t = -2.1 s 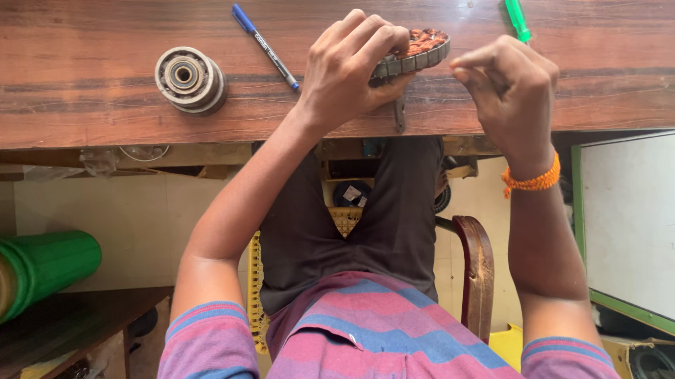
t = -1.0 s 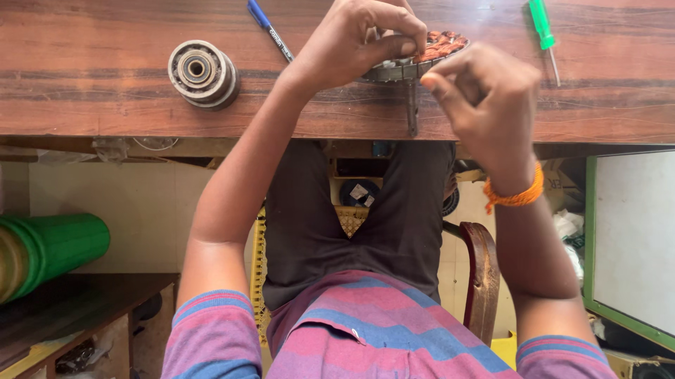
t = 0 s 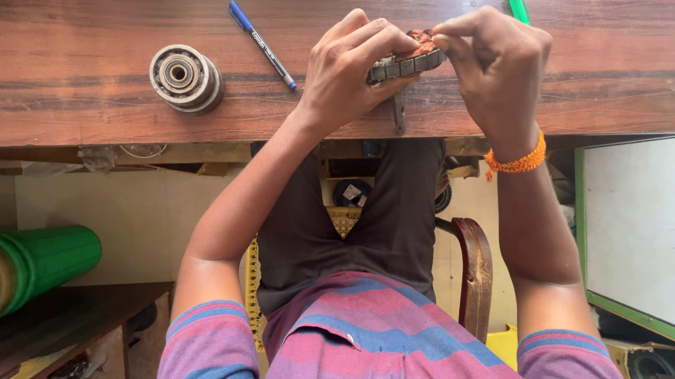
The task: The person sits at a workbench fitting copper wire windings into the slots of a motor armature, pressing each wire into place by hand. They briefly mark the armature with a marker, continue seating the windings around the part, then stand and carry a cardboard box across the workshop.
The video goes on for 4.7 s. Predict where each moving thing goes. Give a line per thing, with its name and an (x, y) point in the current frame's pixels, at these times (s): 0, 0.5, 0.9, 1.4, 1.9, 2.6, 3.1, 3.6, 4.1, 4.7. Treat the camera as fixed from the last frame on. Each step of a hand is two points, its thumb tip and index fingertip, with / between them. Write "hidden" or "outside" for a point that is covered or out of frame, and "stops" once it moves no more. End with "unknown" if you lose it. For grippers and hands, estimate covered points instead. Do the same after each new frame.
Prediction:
left hand: (423, 74)/(409, 51) (428, 31)/(432, 22) (398, 46)/(408, 35) (403, 69)/(397, 41) (417, 73)/(405, 42) (422, 36)/(409, 15) (402, 49)/(406, 40) (402, 66)/(396, 42) (415, 80)/(407, 45) (426, 56)/(401, 25)
right hand: (441, 32)/(443, 30) (425, 9)/(437, 10) (412, 78)/(423, 84) (407, 88)/(412, 93) (458, 56)/(462, 54) (420, 7)/(437, 6) (411, 77)/(426, 86) (400, 93)/(405, 96) (459, 62)/(464, 64) (428, 15)/(430, 7)

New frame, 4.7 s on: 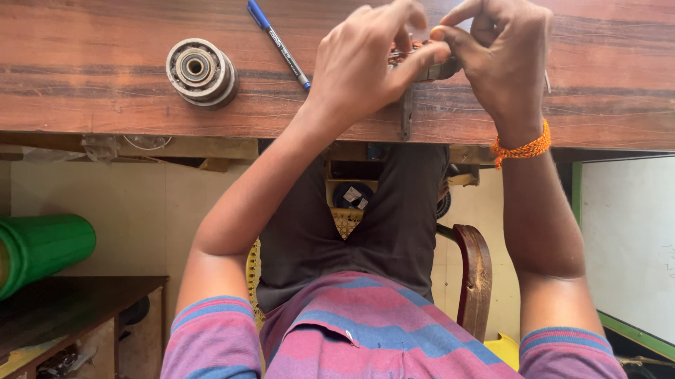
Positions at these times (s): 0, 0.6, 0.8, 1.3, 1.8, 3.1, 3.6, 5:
left hand: (439, 64)/(416, 32) (409, 50)/(417, 43) (414, 67)/(418, 44) (433, 86)/(431, 55) (441, 73)/(423, 53) (435, 84)/(432, 51) (429, 91)/(426, 54) (423, 97)/(426, 39)
right hand: (443, 24)/(446, 16) (420, 91)/(429, 96) (421, 103)/(428, 111) (469, 75)/(471, 82) (446, 33)/(455, 30) (460, 92)/(465, 95) (444, 45)/(444, 38) (422, 110)/(426, 116)

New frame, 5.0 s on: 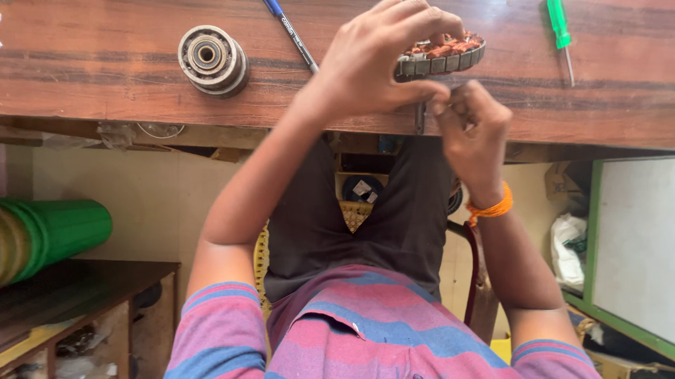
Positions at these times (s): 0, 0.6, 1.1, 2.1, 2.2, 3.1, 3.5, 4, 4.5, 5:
motor armature with copper windings: (438, 57) (436, 58) (451, 62) (432, 58) (431, 57) (448, 55) (440, 60) (424, 65) (433, 73) (434, 72)
left hand: (440, 88)/(446, 27) (446, 77)/(442, 39) (462, 31)/(447, 14) (422, 38)/(433, 36) (422, 40)/(435, 37) (453, 75)/(436, 40) (449, 73)/(434, 46) (427, 104)/(427, 2) (418, 105)/(434, 50) (421, 100)/(437, 56)
right hand: (439, 102)/(443, 108) (468, 42)/(477, 45) (466, 9)/(478, 16) (461, 83)/(463, 90) (450, 89)/(447, 98) (487, 67)/(485, 70) (477, 30)/(473, 30) (462, 39)/(473, 36) (464, 122)/(478, 121) (496, 63)/(499, 66)

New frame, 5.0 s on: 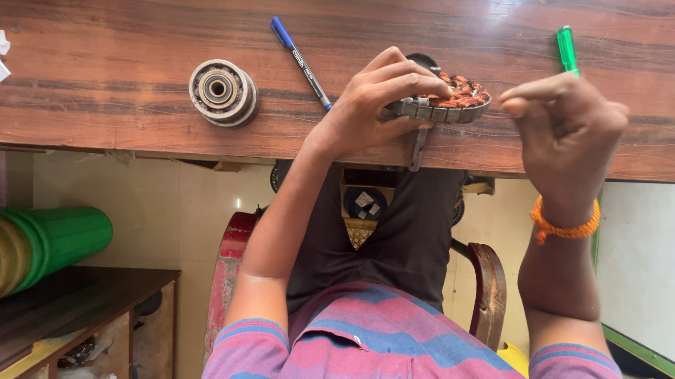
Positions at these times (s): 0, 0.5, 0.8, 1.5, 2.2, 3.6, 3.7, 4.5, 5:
motor armature with copper windings: (443, 102) (445, 101) (443, 98) (454, 97) (458, 98) (450, 92) (449, 92) (450, 94) (443, 88)
left hand: (429, 127)/(446, 88) (431, 126)/(447, 86) (433, 124)/(452, 82) (445, 118)/(459, 81) (464, 111)/(462, 68) (445, 118)/(445, 69) (448, 117)/(443, 71) (454, 118)/(442, 78) (465, 63)/(470, 55)
right hand: (506, 97)/(508, 99) (449, 196)/(442, 198) (407, 196)/(400, 201) (544, 100)/(522, 104) (488, 58)/(471, 50) (450, 143)/(447, 140) (473, 137)/(470, 134) (468, 53)/(472, 57) (461, 44)/(476, 43)

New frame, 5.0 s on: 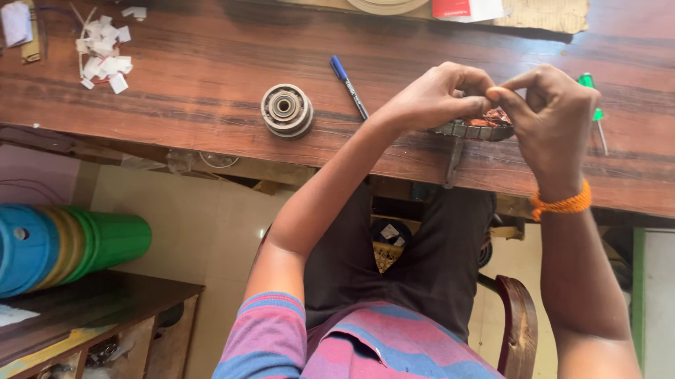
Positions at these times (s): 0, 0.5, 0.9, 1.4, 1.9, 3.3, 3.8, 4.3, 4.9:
left hand: (495, 105)/(500, 100) (460, 122)/(464, 114) (466, 149)/(483, 103) (471, 142)/(483, 110) (464, 145)/(476, 113) (492, 105)/(492, 89) (464, 119)/(466, 113) (471, 136)/(466, 111) (474, 148)/(480, 115)
right hand: (492, 88)/(505, 88) (462, 153)/(469, 156) (458, 159)/(460, 164) (497, 159)/(499, 153) (543, 134)/(540, 135) (496, 87)/(504, 85) (467, 148)/(477, 157) (457, 162)/(459, 167) (536, 143)/(535, 145)

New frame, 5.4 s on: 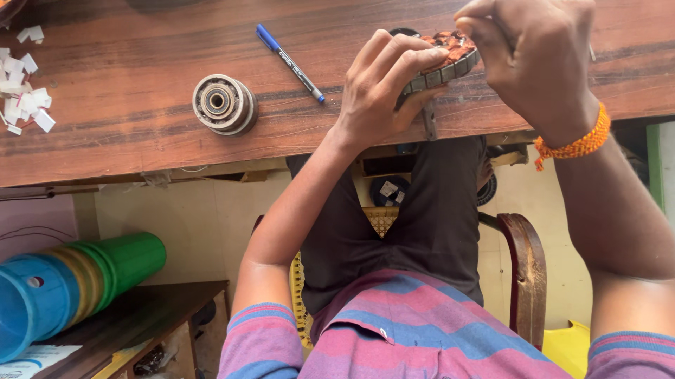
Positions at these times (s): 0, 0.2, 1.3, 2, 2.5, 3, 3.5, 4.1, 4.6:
motor armature with copper windings: (441, 64) (432, 67) (420, 70) (420, 70) (420, 70) (420, 70) hidden hidden hidden
yellow woven chair with red armrests: (382, 220) (382, 220) (382, 220) (387, 223) (398, 242) (396, 256) (402, 325) (396, 315) (391, 312)
left hand: (445, 88)/(441, 51) (452, 66)/(436, 35) outside (280, 262)/(264, 241) (279, 314)/(257, 303) (270, 287)/(254, 281) (284, 357)/(270, 338) (272, 336)/(257, 324) (265, 339)/(250, 327)
right hand: (469, 17)/(469, 22) (454, 22)/(455, 23) (590, 28)/(566, 57) (547, 47)/(536, 65) (591, 56)/(571, 70) (572, 39)/(556, 51) (562, 209)/(560, 211) (532, 356)/(548, 348) (515, 359)/(532, 351)

